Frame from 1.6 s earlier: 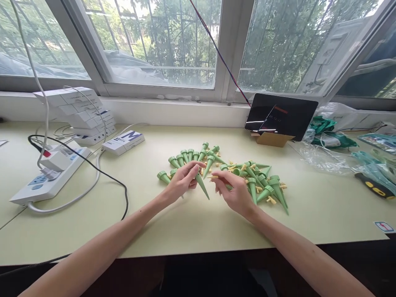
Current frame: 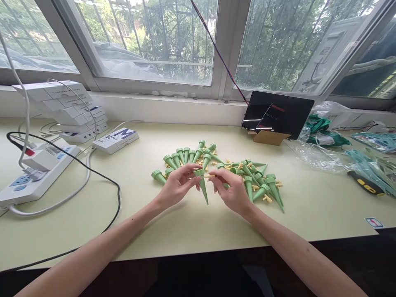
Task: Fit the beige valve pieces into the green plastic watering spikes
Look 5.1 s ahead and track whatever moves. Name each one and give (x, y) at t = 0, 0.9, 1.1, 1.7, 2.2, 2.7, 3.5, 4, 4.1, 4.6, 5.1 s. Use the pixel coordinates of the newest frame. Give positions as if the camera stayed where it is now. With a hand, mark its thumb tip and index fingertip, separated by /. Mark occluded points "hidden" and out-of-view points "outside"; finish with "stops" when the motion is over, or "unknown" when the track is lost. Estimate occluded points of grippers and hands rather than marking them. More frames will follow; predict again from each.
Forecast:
right hand: (213, 178)/(208, 177) (211, 178)/(208, 176) (211, 177)/(207, 177) (211, 178)/(210, 186) (210, 178)/(213, 191) (209, 180)/(210, 187) (209, 178)/(213, 189) (209, 180)/(210, 187) (209, 180)/(209, 186) (210, 180)/(213, 191) (210, 180)/(213, 191)

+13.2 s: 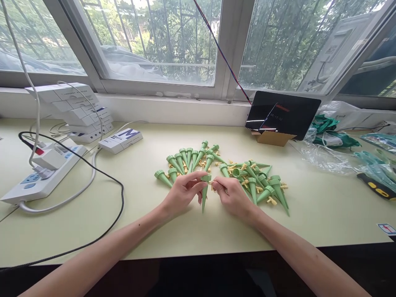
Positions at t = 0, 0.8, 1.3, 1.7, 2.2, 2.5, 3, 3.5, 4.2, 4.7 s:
beige valve piece: (211, 183) (211, 182) (210, 182) (209, 184) (209, 184) (209, 185) (209, 184) (209, 191) stops
left hand: (207, 183)/(210, 177) (208, 181)/(209, 173) (207, 179)/(210, 172) (207, 178)/(210, 172) (208, 178)/(211, 175) (210, 180)/(215, 181) (210, 182)/(209, 180) (206, 187)/(204, 188) (200, 175)/(197, 182) (200, 177)/(198, 184)
right hand: (213, 182)/(219, 194) (213, 182)/(218, 193) (213, 182)/(218, 193) (212, 182)/(215, 193) (211, 182)/(212, 192) (211, 182)/(211, 194) (210, 184)/(216, 194) (217, 177)/(223, 187) (216, 179)/(212, 181) (215, 179)/(212, 183)

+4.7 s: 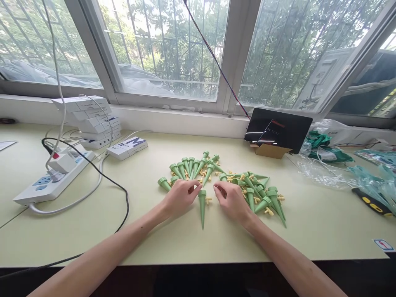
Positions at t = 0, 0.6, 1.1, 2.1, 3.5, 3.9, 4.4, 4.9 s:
left hand: (201, 186)/(199, 192) (202, 187)/(200, 195) (202, 188)/(198, 197) (203, 188)/(199, 196) (202, 187)/(199, 194) (203, 187)/(201, 194) (206, 190)/(203, 193) (206, 195)/(204, 195)
right hand: (216, 188)/(212, 192) (216, 188)/(212, 191) (211, 176)/(209, 176) (212, 180)/(211, 184) (211, 179)/(209, 181) (216, 187)/(211, 183) (219, 183)/(212, 180) (216, 182)/(209, 180)

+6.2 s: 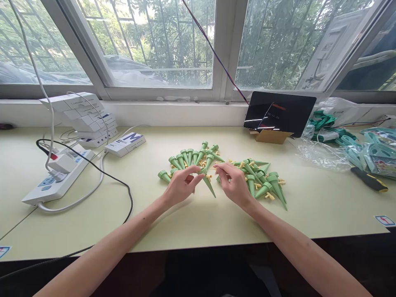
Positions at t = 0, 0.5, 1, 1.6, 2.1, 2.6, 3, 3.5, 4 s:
green plastic watering spike: (207, 183) (202, 179) (198, 174) (201, 177) stops
small beige valve piece: (215, 167) (214, 167) (212, 170) (212, 172) stops
left hand: (203, 176)/(200, 176) (202, 171)/(199, 166) (200, 170)/(198, 163) (203, 173)/(200, 167) stops
right hand: (219, 168)/(212, 169) (216, 170)/(211, 169) (215, 172)/(209, 172) (213, 174)/(210, 174) (212, 174)/(210, 174) (212, 173)/(212, 180) (210, 176)/(209, 176) (210, 176)/(212, 182) (210, 177)/(209, 176)

